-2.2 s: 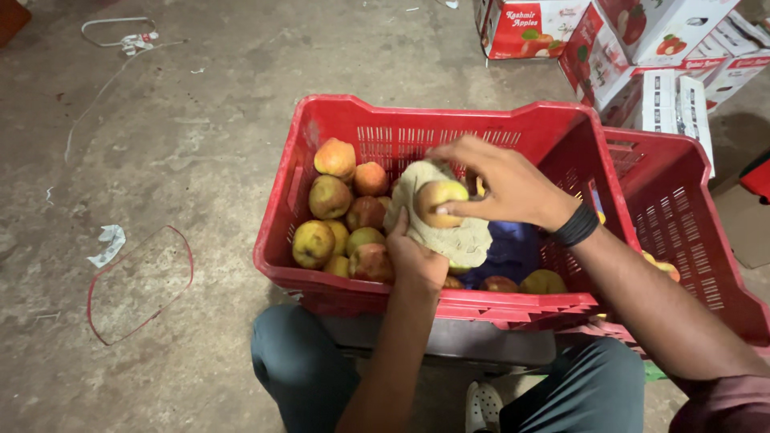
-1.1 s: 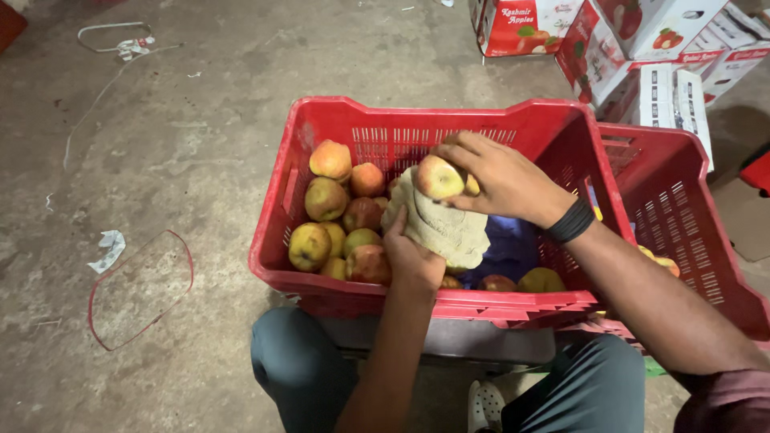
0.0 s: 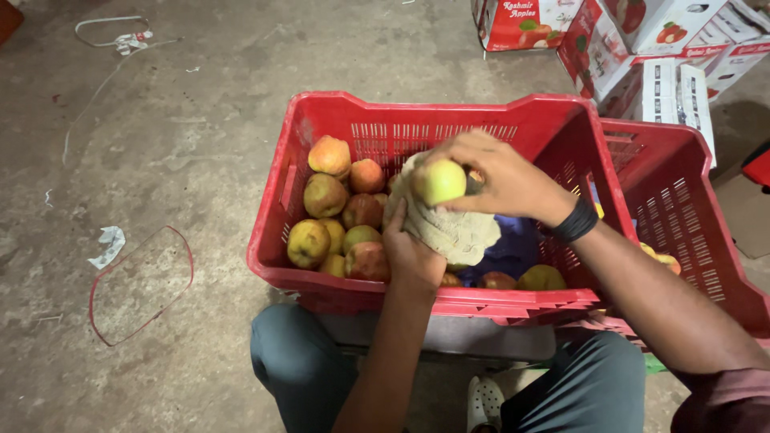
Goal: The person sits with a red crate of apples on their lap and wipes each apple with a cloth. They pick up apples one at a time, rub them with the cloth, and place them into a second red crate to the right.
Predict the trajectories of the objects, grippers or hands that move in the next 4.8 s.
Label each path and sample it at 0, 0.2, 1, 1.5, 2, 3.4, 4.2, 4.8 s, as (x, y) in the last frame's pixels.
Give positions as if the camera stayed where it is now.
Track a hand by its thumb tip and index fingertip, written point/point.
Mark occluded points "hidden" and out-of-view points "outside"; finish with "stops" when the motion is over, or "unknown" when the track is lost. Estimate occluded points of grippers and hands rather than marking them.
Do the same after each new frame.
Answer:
beige wiping cloth: (448, 221) (452, 223) (435, 210) (433, 215) (439, 212) (435, 204) (426, 212) (428, 209)
yellow-green apple with red blush: (439, 182) (442, 187) (445, 215) (444, 193) (429, 175) (689, 154) hidden hidden
left hand: (399, 200)/(412, 172) (401, 200)/(417, 172) (389, 204)/(413, 174) (385, 200)/(412, 170) (383, 201)/(403, 171) (389, 202)/(404, 176) (382, 208)/(397, 182) (384, 207)/(399, 180)
right hand: (442, 212)/(430, 163) (446, 203)/(437, 148) (451, 236)/(423, 197) (447, 213)/(424, 154) (438, 203)/(420, 156) (660, 166)/(709, 151) (540, 136)/(538, 120) (473, 188)/(468, 179)

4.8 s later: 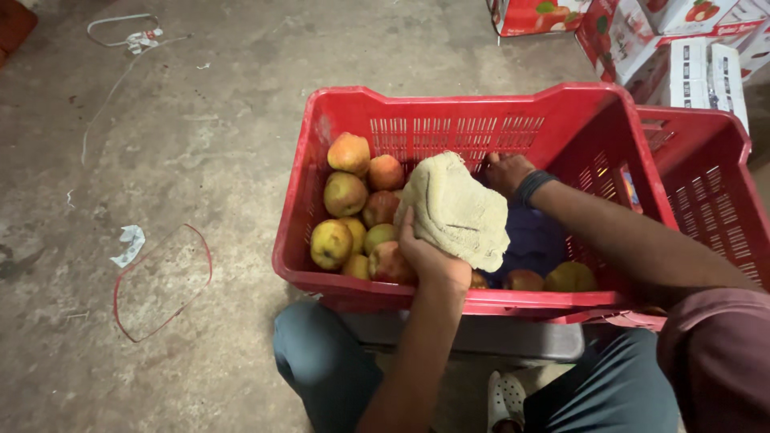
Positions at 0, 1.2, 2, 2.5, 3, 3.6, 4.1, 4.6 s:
beige wiping cloth: (455, 210) (456, 215) (462, 209) (480, 221) (465, 222) (464, 208) (448, 213) (455, 213)
yellow and red streaked apple: hidden (461, 214) (476, 211) (474, 182) (461, 185) (466, 202) (465, 207) (474, 187)
left hand: (409, 209)/(423, 180) (408, 204)/(434, 173) (419, 202)/(441, 175) (428, 196)/(445, 167) (420, 199)/(438, 170) (413, 198)/(443, 167) (412, 209)/(428, 180) (410, 208)/(428, 175)
right hand: (494, 182)/(488, 173) (485, 229)/(456, 180) (496, 231)/(462, 172) (483, 204)/(467, 157) (469, 220)/(447, 162) (487, 219)/(462, 170) (479, 240)/(449, 181) (488, 217)/(463, 158)

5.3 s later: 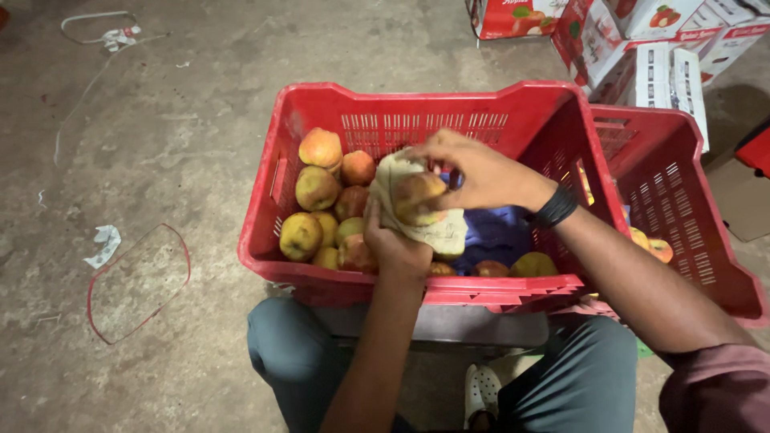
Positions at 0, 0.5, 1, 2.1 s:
beige wiping cloth: (416, 209) (434, 213) (440, 216) (425, 213)
yellow and red streaked apple: (420, 197) (415, 176) (424, 159) (414, 171)
left hand: (373, 199)/(389, 172) (380, 186)/(400, 162) (393, 179)/(417, 156) (376, 191)/(398, 165)
right hand: (428, 212)/(404, 160) (423, 197)/(403, 146) (420, 189)/(408, 132) (419, 193)/(402, 142)

